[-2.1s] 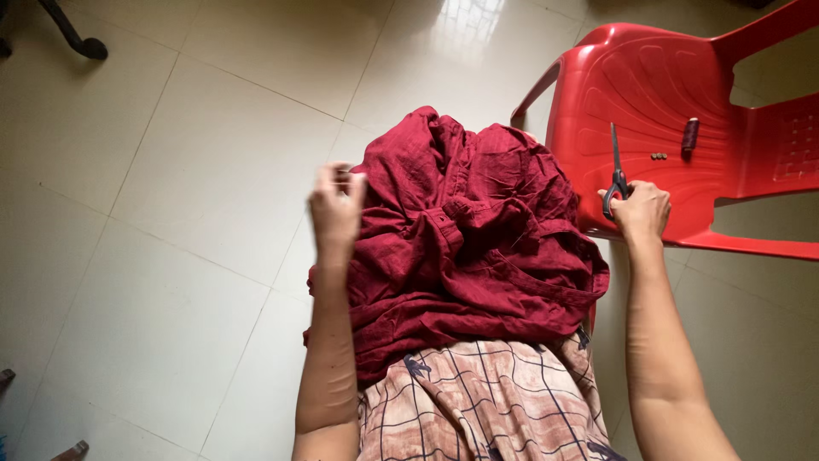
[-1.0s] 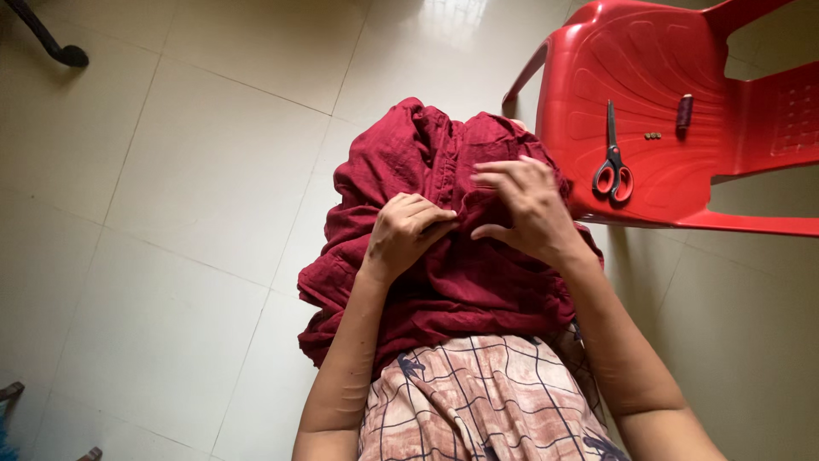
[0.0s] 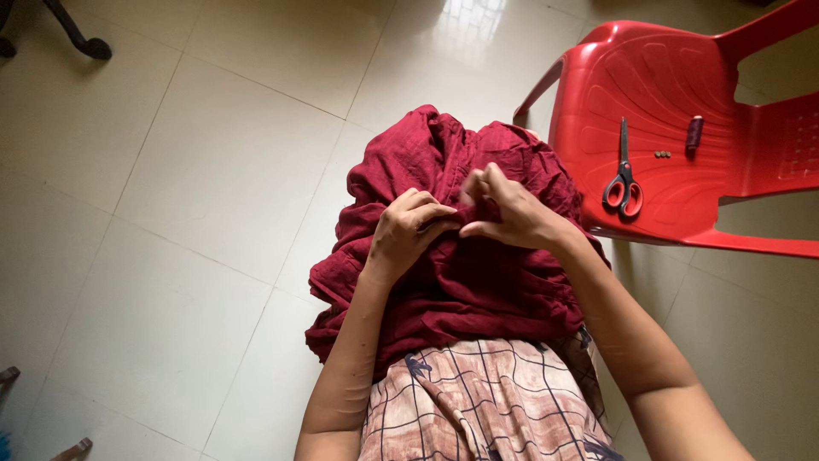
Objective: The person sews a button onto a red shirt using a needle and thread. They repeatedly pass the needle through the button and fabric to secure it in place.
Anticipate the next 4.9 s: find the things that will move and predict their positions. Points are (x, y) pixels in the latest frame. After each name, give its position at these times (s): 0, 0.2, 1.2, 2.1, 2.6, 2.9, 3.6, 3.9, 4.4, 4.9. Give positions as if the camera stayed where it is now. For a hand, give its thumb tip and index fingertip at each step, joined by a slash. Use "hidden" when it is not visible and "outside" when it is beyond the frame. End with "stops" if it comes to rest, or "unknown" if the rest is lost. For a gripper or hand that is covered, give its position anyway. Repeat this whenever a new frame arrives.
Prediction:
sewing needle with thread: hidden hidden hidden hidden hidden hidden (549, 154) (546, 127) (590, 147) (517, 185)
left hand: (453, 225)/(451, 211) (464, 228)/(458, 216) (407, 224)/(406, 227) (471, 229)/(445, 216) (481, 228)/(457, 252) (488, 227)/(479, 213) (503, 231)/(508, 207) (494, 223)/(503, 215) (443, 195)/(459, 196) (473, 212)/(484, 213)
right hand: (467, 219)/(479, 192) (496, 221)/(516, 215) (593, 204)/(605, 215) (507, 217)/(532, 218) (522, 213)/(551, 212) (507, 229)/(553, 216) (588, 131)/(568, 143) (570, 112)/(556, 121) (601, 127)/(586, 142) (503, 198)/(528, 204)

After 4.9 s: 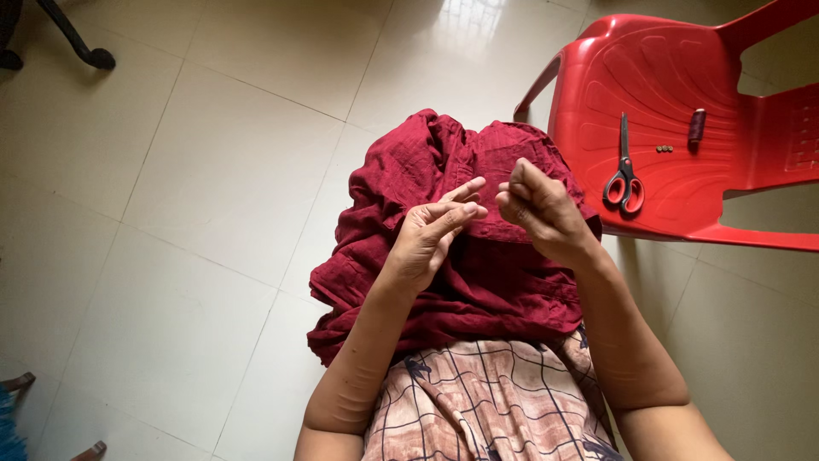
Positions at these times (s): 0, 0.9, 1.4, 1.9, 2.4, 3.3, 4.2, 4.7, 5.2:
small brown button: (659, 149) (659, 149) (659, 149) (659, 149) (659, 149) (659, 149) (659, 149) (605, 158) (481, 221)
sewing needle with thread: (509, 183) (544, 166) (524, 190) (555, 192) (554, 200) hidden hidden hidden hidden
left hand: (467, 211)/(478, 212) (467, 226)/(475, 224) (510, 234)/(503, 221) (486, 252)/(479, 249) (453, 275)/(442, 271) (442, 221)/(446, 218) (425, 230)/(445, 224) (456, 236)/(465, 228) (460, 248)/(471, 234)
right hand: (496, 196)/(521, 202) (541, 175)/(575, 181) (518, 198)/(554, 201) (547, 206)/(591, 211) (566, 200)/(553, 203) (615, 159)/(622, 172) (647, 130)/(656, 131) (611, 159)/(628, 177) (492, 237)/(530, 264)

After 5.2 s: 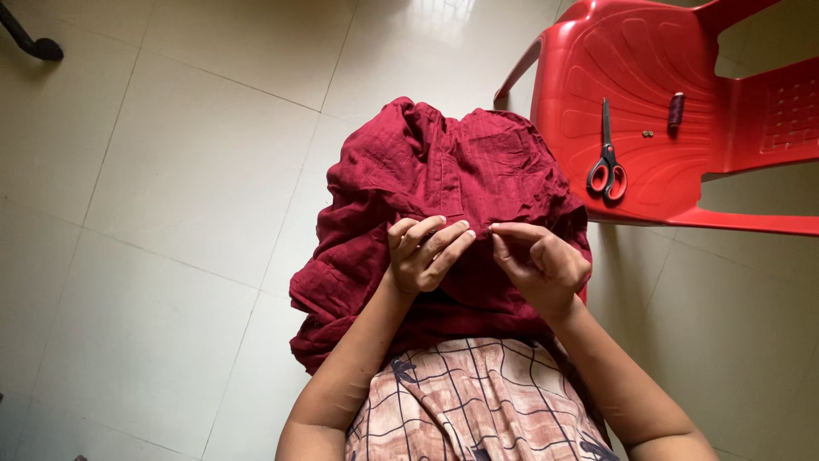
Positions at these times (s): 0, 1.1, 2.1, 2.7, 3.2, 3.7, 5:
small brown button: (490, 229) (492, 224) (510, 222) (497, 223) (492, 227) (501, 223) (485, 230)
left hand: (460, 248)/(471, 233) (464, 245)/(477, 230) (439, 216)/(417, 227) (472, 247)/(482, 232) (473, 248)/(484, 237) (444, 236)/(432, 256) (470, 254)/(484, 241)

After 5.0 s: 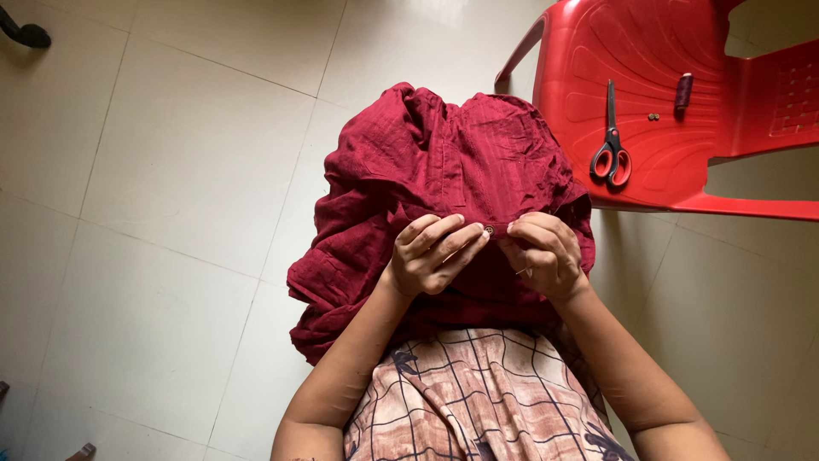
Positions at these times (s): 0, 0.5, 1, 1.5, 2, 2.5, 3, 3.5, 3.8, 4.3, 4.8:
small brown button: (489, 230) (483, 228) (496, 221) (485, 230) (487, 230) (484, 229) (481, 229) (483, 227) (483, 229) (473, 211) (475, 212)
sewing needle with thread: (521, 271) hidden hidden hidden hidden (506, 278) (504, 277) (503, 275) (510, 279) (460, 266) (483, 225)
left hand: (472, 246)/(486, 233) (467, 253)/(481, 236) (465, 251)/(478, 235) (467, 251)/(479, 234) (468, 245)/(480, 229) (467, 247)/(477, 230) (465, 246)/(475, 228) (464, 240)/(478, 225) (463, 244)/(478, 228) (461, 226)/(468, 210) (464, 221)/(472, 210)
right hand: (497, 229)/(526, 250) (488, 236)/(526, 241) (509, 220)/(556, 228) (493, 231)/(523, 251) (488, 239)/(524, 247) (493, 235)/(514, 251) (494, 233)/(513, 252) (492, 235)/(515, 253) (490, 239)/(519, 252) (478, 266)/(473, 268) (492, 230)/(489, 220)

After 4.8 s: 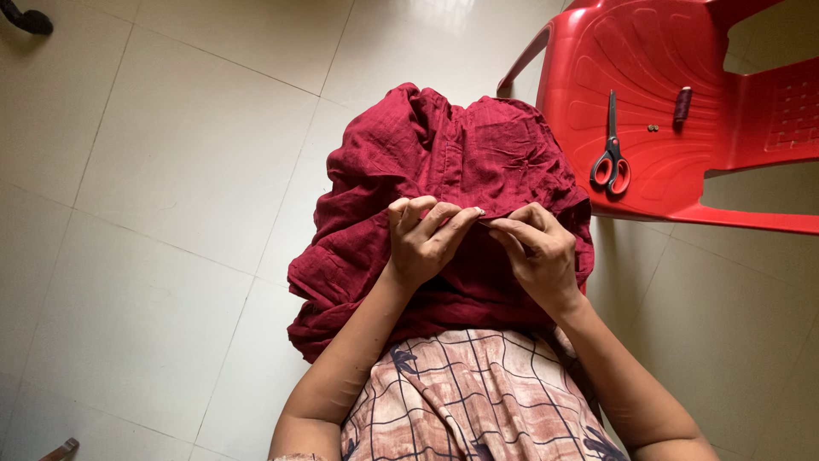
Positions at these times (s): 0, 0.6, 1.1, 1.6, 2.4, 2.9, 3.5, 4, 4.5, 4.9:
sewing needle with thread: (488, 224) (487, 222) (486, 224) (487, 224) (486, 223) (486, 222) (486, 219) (482, 218) (479, 217) (550, 171)
right hand: (496, 230)/(494, 219) (493, 230)/(496, 219) (491, 231)/(491, 220) (491, 231)/(490, 223) (500, 236)/(491, 220) (489, 230)/(488, 221) (487, 226)/(491, 222) (481, 223)/(499, 215) (483, 221)/(484, 216) (600, 134)/(589, 141)

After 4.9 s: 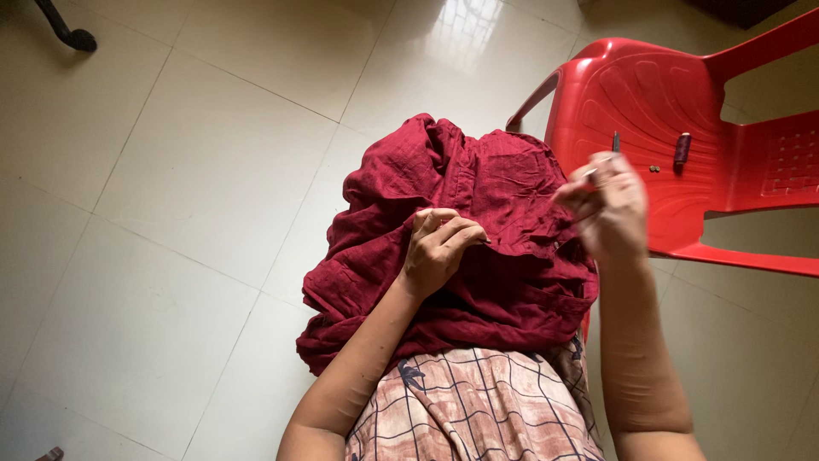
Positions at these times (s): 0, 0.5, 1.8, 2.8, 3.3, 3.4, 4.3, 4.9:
sewing needle with thread: (558, 195) (521, 215) (492, 238) hidden hidden hidden (482, 238) (483, 238)
left hand: (476, 238)/(483, 235) (476, 235)/(478, 229) (479, 242)/(465, 240) (469, 240)/(473, 244) (470, 237)/(474, 238) (470, 236)/(473, 239) (468, 238)/(471, 236) (470, 240)/(474, 242)
right hand: (605, 163)/(595, 169) (525, 209)/(524, 217) (492, 242)/(519, 247) (485, 253)/(523, 247) (488, 242)/(512, 235) (496, 237)/(516, 232) (504, 247)/(487, 232) (494, 243)/(488, 232)

